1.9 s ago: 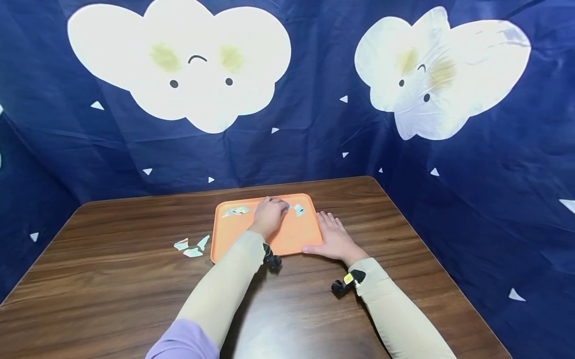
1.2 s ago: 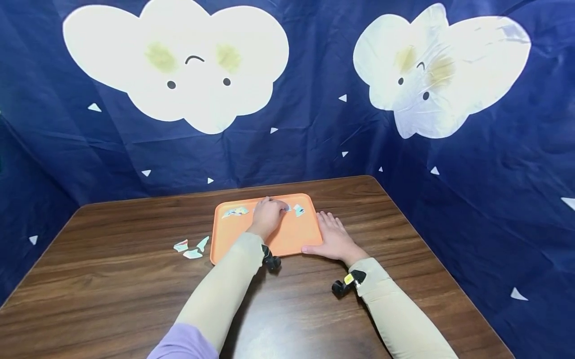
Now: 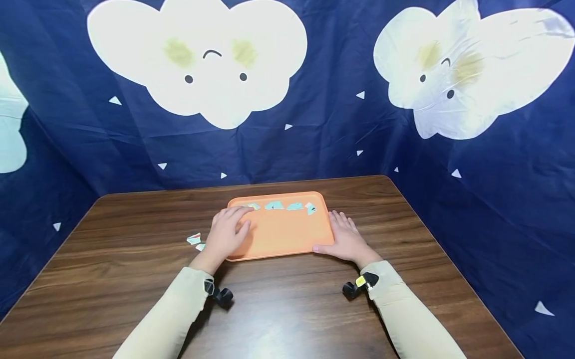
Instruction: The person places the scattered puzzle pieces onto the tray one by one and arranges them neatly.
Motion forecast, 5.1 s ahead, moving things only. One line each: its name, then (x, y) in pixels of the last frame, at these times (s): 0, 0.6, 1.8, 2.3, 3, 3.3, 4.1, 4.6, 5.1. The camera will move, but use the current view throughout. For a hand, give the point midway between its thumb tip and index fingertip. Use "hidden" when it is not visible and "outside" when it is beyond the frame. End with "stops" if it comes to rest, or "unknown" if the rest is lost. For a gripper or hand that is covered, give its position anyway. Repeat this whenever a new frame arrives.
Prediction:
pale mint puzzle piece: (200, 247) hidden (205, 247) (205, 247) (223, 235) (233, 231) (252, 220) stops
left hand: (243, 216) (209, 228) (196, 250) (195, 250) (215, 238) (224, 234) (244, 222) (248, 220) (249, 222)

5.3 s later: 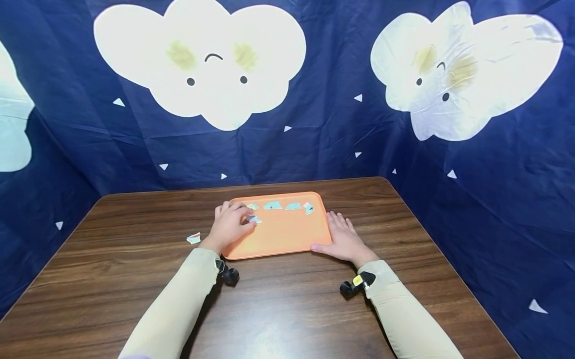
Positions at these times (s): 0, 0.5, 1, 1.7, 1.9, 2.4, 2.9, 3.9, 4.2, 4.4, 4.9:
red-striped puzzle piece: (194, 238) (194, 238) (194, 238) (194, 237) (194, 238) (196, 234) (207, 228) (238, 220) (248, 216) (256, 216) (265, 215)
left hand: (246, 219) (217, 223) (187, 236) (184, 241) (185, 241) (187, 237) (197, 232) (229, 221) (239, 217) (248, 217) (258, 216)

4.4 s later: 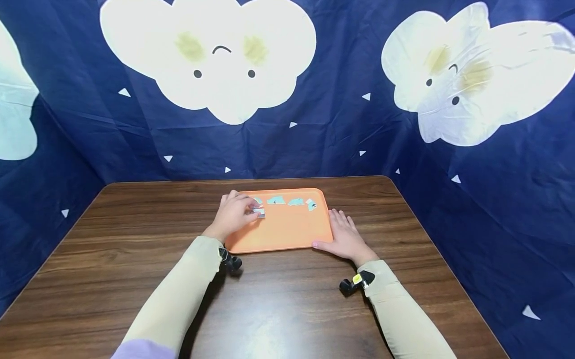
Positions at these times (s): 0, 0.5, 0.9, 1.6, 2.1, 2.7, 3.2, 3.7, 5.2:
red-striped puzzle piece: (259, 211) (268, 210) (271, 212) stops
triangular mint puzzle piece: (218, 231) (218, 231) (218, 231) (218, 231) (218, 231) (219, 231) (220, 232) (215, 233) (257, 212)
left hand: (251, 211) (261, 211) (264, 213) (263, 211) (227, 209) (213, 224) (210, 229) (206, 236) (252, 214)

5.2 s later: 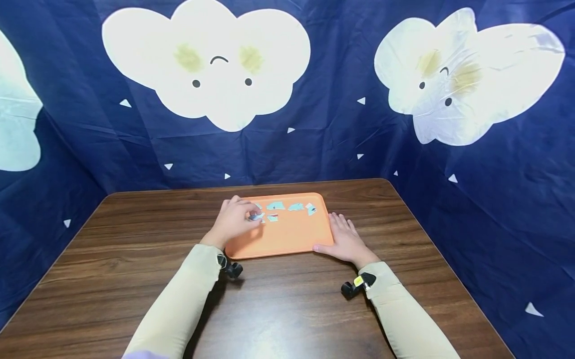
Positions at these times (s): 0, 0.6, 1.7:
triangular mint puzzle piece: (257, 217) (279, 216) (298, 218)
left hand: (252, 219) (276, 219) (295, 218)

